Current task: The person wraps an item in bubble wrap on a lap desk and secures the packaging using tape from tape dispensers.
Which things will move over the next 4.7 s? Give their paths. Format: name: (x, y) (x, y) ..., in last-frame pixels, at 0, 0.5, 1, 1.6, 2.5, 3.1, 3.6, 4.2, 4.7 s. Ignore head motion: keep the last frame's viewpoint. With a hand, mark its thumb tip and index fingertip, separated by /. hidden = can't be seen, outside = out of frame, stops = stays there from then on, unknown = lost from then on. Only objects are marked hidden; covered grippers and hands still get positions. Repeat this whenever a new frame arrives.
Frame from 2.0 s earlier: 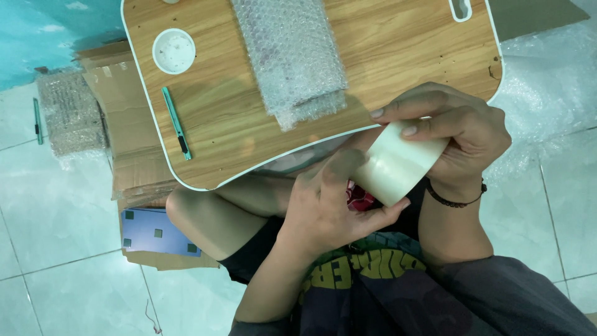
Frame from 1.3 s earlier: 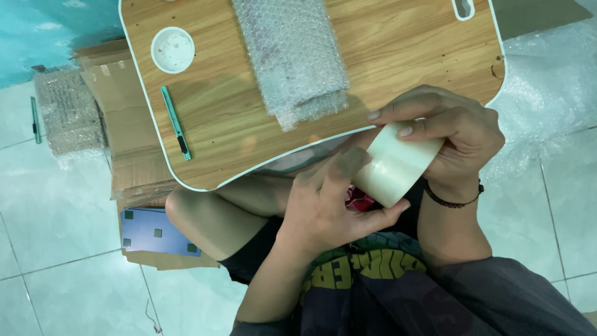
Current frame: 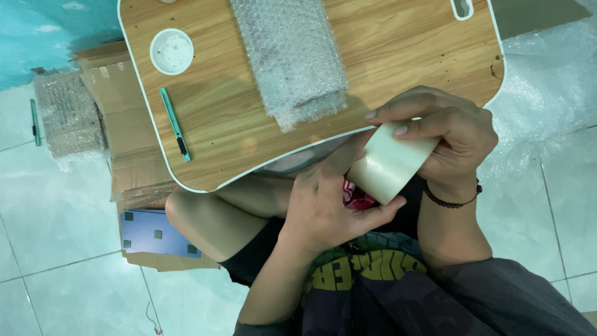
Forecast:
left hand: (399, 193)/(353, 147) (396, 193)/(358, 147) (393, 189)/(356, 148) (393, 191)/(355, 154) (356, 169)/(344, 143) (356, 173)/(354, 162) (355, 167)/(350, 160) (352, 159)/(345, 152) (354, 164)/(347, 155)
right hand: (379, 137)/(404, 139) (379, 136)/(403, 139) (380, 130)/(403, 138) (375, 137)/(399, 138) (385, 134)/(406, 138) (376, 155)/(396, 153) (373, 160)/(389, 153) (370, 144)/(389, 145) (369, 137)/(386, 138)

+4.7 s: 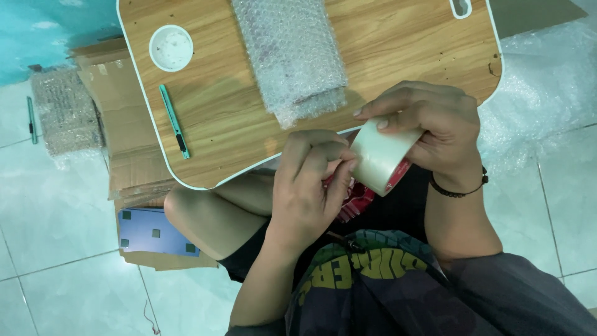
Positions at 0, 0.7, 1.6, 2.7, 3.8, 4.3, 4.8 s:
clear packing tape roll: (384, 155) (380, 158) (370, 161) (329, 186) (361, 160) (271, 183) (276, 191)
left hand: (354, 162)/(347, 153) (347, 158)/(346, 151) (348, 157)/(346, 151) (306, 170)/(307, 167) (293, 160)/(296, 159) (226, 200)/(227, 191) (242, 196)/(242, 191)
right hand: (369, 136)/(387, 136) (368, 133)/(377, 130) (357, 134)/(363, 128) (322, 220)/(342, 209) (357, 183)/(360, 131) (320, 51)/(341, 19) (323, 25)/(321, 17)

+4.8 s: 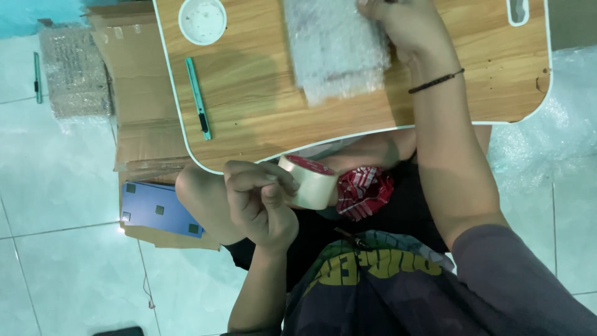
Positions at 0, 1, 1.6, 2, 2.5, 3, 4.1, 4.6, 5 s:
clear packing tape roll: (308, 182) (369, 151) (415, 65) (453, 58) (456, 57) (459, 58) (469, 58) stops
bubble-wrapped package: (336, 34) (345, 20) stops
left hand: (273, 184)/(271, 178) (295, 114)/(298, 114) (303, 64)/(309, 73) (277, 62)/(286, 70) (282, 60)/(290, 72) (285, 63)/(290, 66) (291, 64)/(294, 63) (291, 67)/(290, 57) (292, 67)/(281, 52)
right hand: (367, 7)/outside (390, 199)/(386, 107) (422, 95)/(415, 29) (440, 61)/(436, 26) (429, 32)/(430, 28) (421, 27)/(427, 26) (433, 22)/(437, 23) stops

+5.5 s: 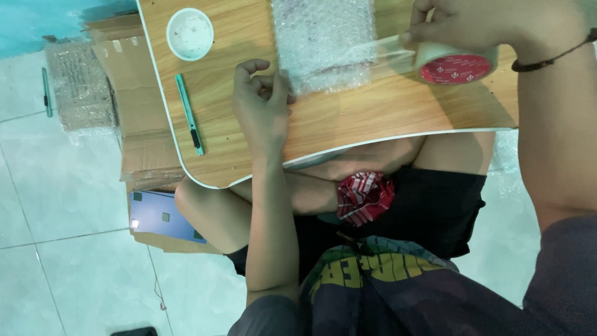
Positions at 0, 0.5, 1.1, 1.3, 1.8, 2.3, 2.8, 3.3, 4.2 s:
clear packing tape roll: (455, 58) (444, 61) (440, 62) (439, 62) (440, 61) (439, 62) (436, 62) (443, 64) (443, 68)
left hand: (281, 76)/(269, 66) (281, 79)/(269, 68) (280, 86)/(274, 72) (280, 84)/(275, 73) (279, 86)/(273, 64) (294, 83)/(276, 65) (292, 86)/(274, 57) (292, 90)/(265, 65) (192, 126)/(185, 121)
right hand: (412, 32)/(424, 30) (387, 44)/(416, 47) (385, 50)/(421, 55) (386, 49)/(419, 53) (382, 51)/(417, 46) (381, 53)/(414, 47) (378, 53)/(415, 48) (394, 49)/(415, 41) (402, 39)/(410, 37)

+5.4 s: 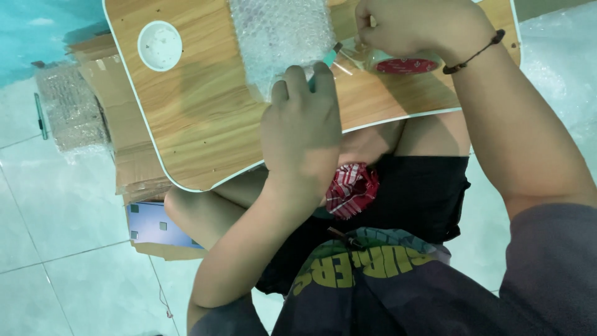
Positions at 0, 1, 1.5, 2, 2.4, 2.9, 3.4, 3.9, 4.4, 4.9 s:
clear packing tape roll: (405, 56) (405, 59) (405, 59) (406, 59) (415, 58) (415, 89) (388, 123) (389, 127) (390, 137) (389, 142)
teal utility knife: (317, 75) (339, 56) (342, 59) (349, 70) (347, 132) (200, 109) (203, 117) stops
left hand: (316, 97)/(311, 62) (334, 83)/(332, 79) (334, 87)/(330, 73) (340, 102)/(336, 91) (341, 155)/(337, 123) (208, 140)/(195, 118) (340, 155)/(343, 132) (354, 145)/(348, 147) (346, 129)/(358, 138) (351, 138)/(355, 143)
right hand: (372, 30)/(373, 35) (373, 31)/(377, 40) (377, 27)/(377, 36) (378, 25)/(377, 33) (384, 26)/(386, 25) (407, 102)/(413, 73) (393, 145)/(394, 124) (384, 149)/(380, 125) (381, 152)/(376, 132) (379, 156)/(374, 136)

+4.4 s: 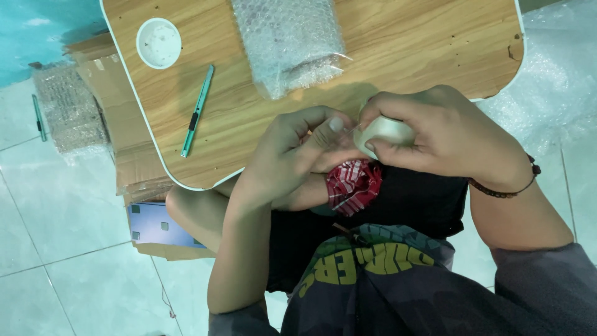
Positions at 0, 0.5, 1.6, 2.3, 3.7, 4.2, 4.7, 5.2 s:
clear packing tape roll: (383, 133) (382, 138) (303, 140) hidden (123, 45) stops
bubble-wrapped package: (287, 28) (287, 28) (287, 28) (287, 28) (287, 28) (281, 36) (283, 39) (258, 54)
left hand: (338, 126)/(351, 135) (344, 134)/(349, 140) (267, 155)/(246, 123) (209, 163)/(189, 150) (257, 99)/(255, 89) (251, 99)/(253, 83) (279, 122)/(250, 107) (275, 118)/(241, 116)
right hand: (375, 148)/(370, 128) (374, 153)/(368, 133) (298, 166)/(276, 98) (129, 65)/(92, 53) (336, 58)/(342, 60) (339, 66)/(340, 70) (336, 70)/(338, 73) (299, 87)/(302, 88)

